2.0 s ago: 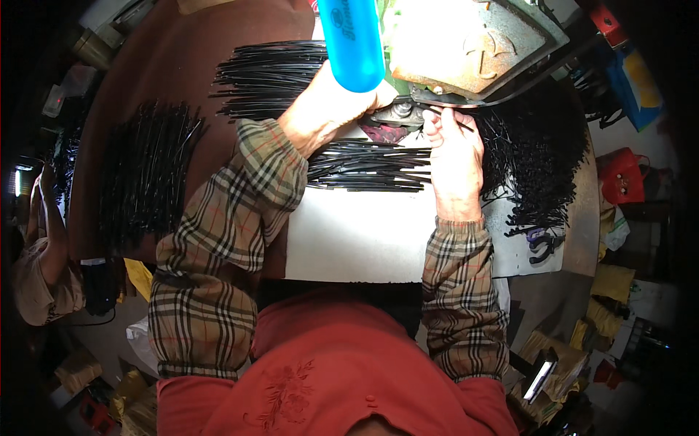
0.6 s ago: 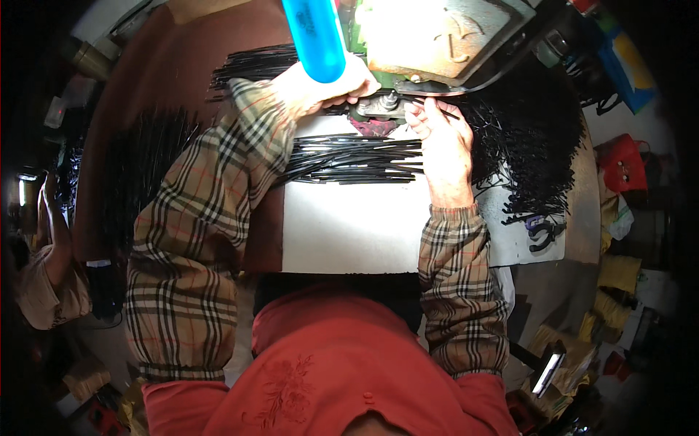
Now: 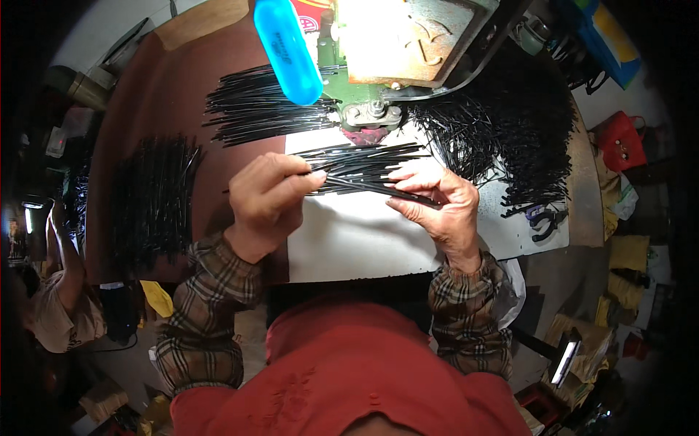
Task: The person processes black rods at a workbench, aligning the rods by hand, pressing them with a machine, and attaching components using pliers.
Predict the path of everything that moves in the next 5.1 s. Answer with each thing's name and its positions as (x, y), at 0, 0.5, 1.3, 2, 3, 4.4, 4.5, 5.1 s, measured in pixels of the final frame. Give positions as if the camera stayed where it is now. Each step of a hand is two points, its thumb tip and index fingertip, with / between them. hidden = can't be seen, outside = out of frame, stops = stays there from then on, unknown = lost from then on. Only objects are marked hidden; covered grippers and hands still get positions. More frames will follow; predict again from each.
hinged black rod assembly: (355, 183) (354, 205) (312, 236) (343, 227) (310, 196) (351, 174) (351, 172) (370, 168)
black-handled pliers: (544, 220) (544, 220) (544, 220) (548, 223) (390, 225) (406, 216) (406, 216) (417, 214)
left hand: (304, 179)/(317, 177) (298, 198)/(321, 193) (328, 237)/(337, 225) (346, 242)/(356, 233) (313, 204)/(317, 193) (354, 178)/(352, 176) (356, 178)/(356, 178) (357, 182)/(356, 191)
right hand: (390, 205)/(399, 188) (383, 227)/(396, 206) (351, 253)/(353, 233) (549, 228)/(550, 230) (430, 219)/(374, 215) (403, 241)/(398, 230) (404, 243)/(399, 232) (413, 242)/(420, 232)

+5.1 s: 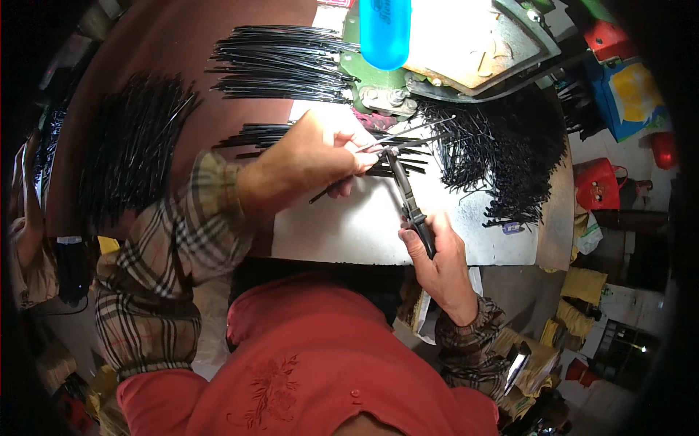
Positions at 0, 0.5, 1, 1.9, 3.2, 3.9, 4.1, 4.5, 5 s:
hinged black rod assembly: (380, 153) (413, 204) (429, 238) (393, 219) (387, 167) (391, 167) (392, 165) (396, 174) (372, 187)
black-handled pliers: (412, 207) (428, 246) (437, 275) (509, 248) (420, 245) (413, 248) (451, 259) (517, 251) (525, 235)
left hand: (370, 163)/(364, 172) (398, 224)/(401, 215) (407, 238)/(418, 233) (406, 216)/(406, 213) (388, 203)/(381, 195) (381, 205)/(379, 195) (375, 205)/(374, 195) (387, 204)/(395, 199) (405, 214)/(403, 219)
right hand: (405, 233)/(411, 225) (415, 264)/(429, 251) (425, 292)/(440, 280) (476, 258)/(474, 255) (417, 270)/(403, 273) (403, 271)/(404, 275) (440, 276)/(433, 274) (498, 250)/(505, 254) (406, 244)/(374, 232)

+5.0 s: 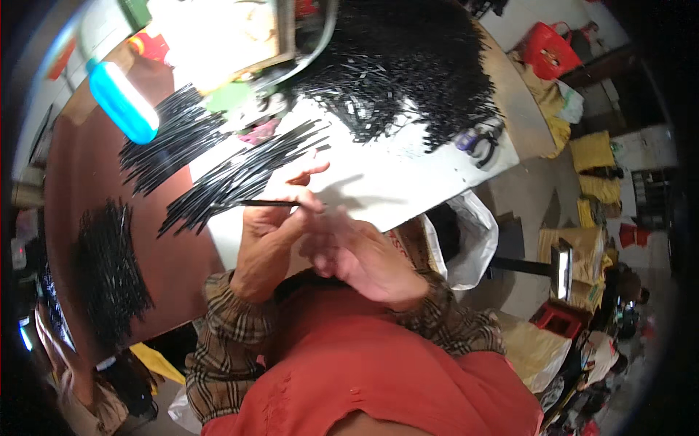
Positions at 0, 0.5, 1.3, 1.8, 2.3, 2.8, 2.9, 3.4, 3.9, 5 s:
hinged black rod assembly: (262, 204) (255, 211) (285, 193) (262, 162) (253, 145) (248, 112) (252, 106) (262, 102) (256, 103) (239, 213)
left hand: (310, 207)/(309, 213) (289, 211)/(294, 207) (294, 195)/(300, 177) (244, 183)/(250, 187) (238, 158)/(249, 160) (229, 123)/(233, 132) (230, 115)/(233, 123) (237, 110)/(246, 119) (235, 103)/(240, 108) (199, 187)/(216, 178)
right hand: (327, 233)/(301, 236) (483, 159)/(497, 150) (341, 154)/(326, 155) (306, 122)/(305, 131) (302, 121)/(298, 118) (298, 95)/(288, 97) (302, 89)/(290, 90) (315, 85)/(308, 85) (303, 83)/(300, 86) (307, 240)/(307, 233)

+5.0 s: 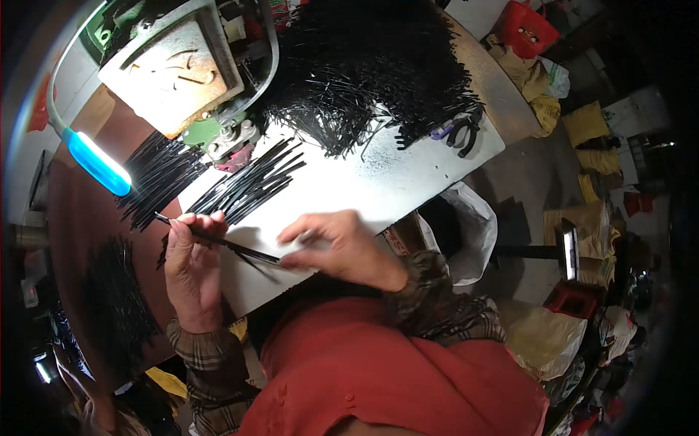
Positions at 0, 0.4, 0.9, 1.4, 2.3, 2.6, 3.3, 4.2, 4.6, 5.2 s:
hinged black rod assembly: (221, 242) (235, 239) (237, 241) (239, 235) (242, 213) (240, 202) (242, 203) (231, 196) (233, 193) (229, 198)
small black connector piece: hidden (402, 145) (384, 162) hidden hidden hidden hidden hidden hidden hidden
left hand: (182, 222)/(196, 211) (221, 209)/(224, 186) (229, 212)/(229, 189) (233, 202)/(232, 183) (234, 176)/(237, 173) (223, 158)/(226, 147) (230, 159)/(231, 143) (233, 193)/(239, 200) (236, 193)/(242, 198) (232, 191)/(242, 176)
right hand: (289, 260)/(289, 253) (412, 151)/(413, 143) (390, 163)/(390, 159) (252, 175)/(248, 158) (239, 160)/(236, 168) (235, 137)/(230, 145) (241, 135)/(233, 142) (237, 143)/(228, 148) (241, 138)/(233, 146) (241, 137)/(230, 147)

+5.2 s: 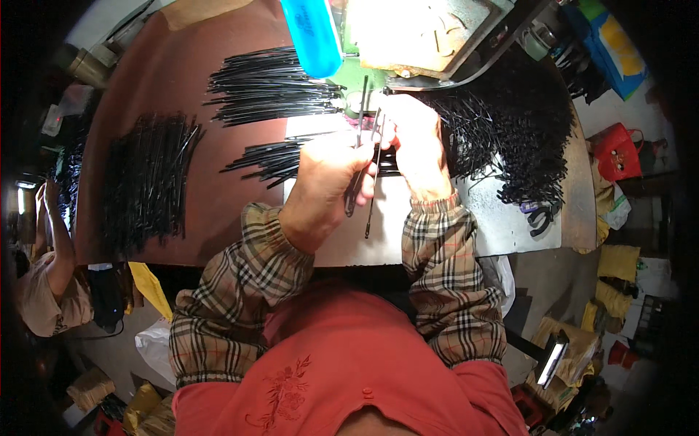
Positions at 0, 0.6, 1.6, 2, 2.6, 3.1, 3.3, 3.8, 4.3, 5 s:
hinged black rod assembly: (363, 156) (160, 168) hidden hidden hidden hidden hidden hidden hidden hidden
black channel rod: hidden hidden (348, 190) (363, 189) (358, 201) (359, 204) (362, 199) (360, 192) (334, 211) (335, 192)
short black rod: hidden hidden hidden (386, 201) (373, 208) (388, 212) (390, 216) (395, 215) (398, 179) (408, 183)
left hand: (371, 152)/(385, 146) (164, 185)/(156, 157) (345, 204)/(343, 200) (347, 182)/(353, 195) (350, 196)/(356, 207) (352, 200)/(360, 198) (356, 195)/(367, 192) (352, 186)/(357, 177) (300, 175)/(316, 173) (338, 191)/(349, 182)
right hand: (398, 112)/(378, 112) (382, 128)/(374, 124) (377, 202)/(387, 201) (382, 201)/(391, 191) (382, 200)/(380, 212) (368, 206)/(367, 206) (370, 201)/(365, 205) (375, 194)/(371, 198) (411, 176)/(391, 184) (423, 186)/(407, 186)

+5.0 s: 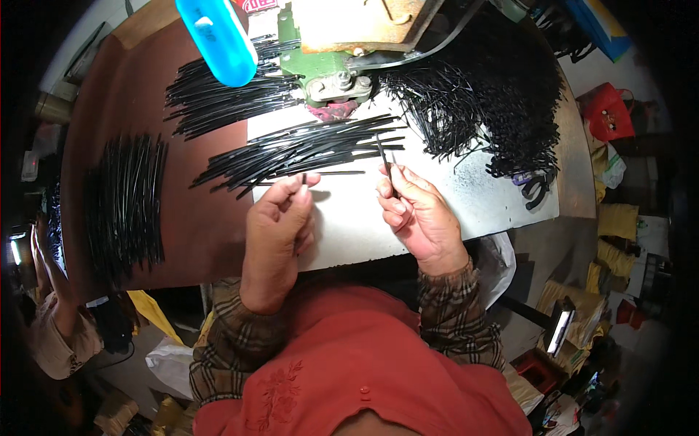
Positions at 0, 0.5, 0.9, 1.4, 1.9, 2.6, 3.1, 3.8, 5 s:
black channel rod: (304, 191) (310, 179) (314, 179) (321, 189) (328, 181) (311, 161) (339, 116) (332, 110) (340, 86)
short black rod: (387, 166) (347, 176) stops
thin black wire piece: hidden hidden hidden (464, 161) (472, 177) (460, 170) (358, 119) (359, 105) (353, 83)
left hand: (306, 190)/(318, 178) (313, 189)/(318, 159) (319, 187)/(323, 161) (322, 201)/(323, 182) (329, 197)/(330, 172) (312, 168)/(320, 149) (336, 124)/(338, 117) (326, 123)/(328, 113) (327, 103)/(332, 87)
right hand: (401, 169)/(384, 171) (365, 179)/(363, 161) (568, 417)/(595, 401) (477, 165)/(480, 158) (463, 181)/(474, 180) (463, 181)/(474, 181) (370, 129)/(366, 122) (371, 119)/(367, 116) (363, 94)/(361, 91)

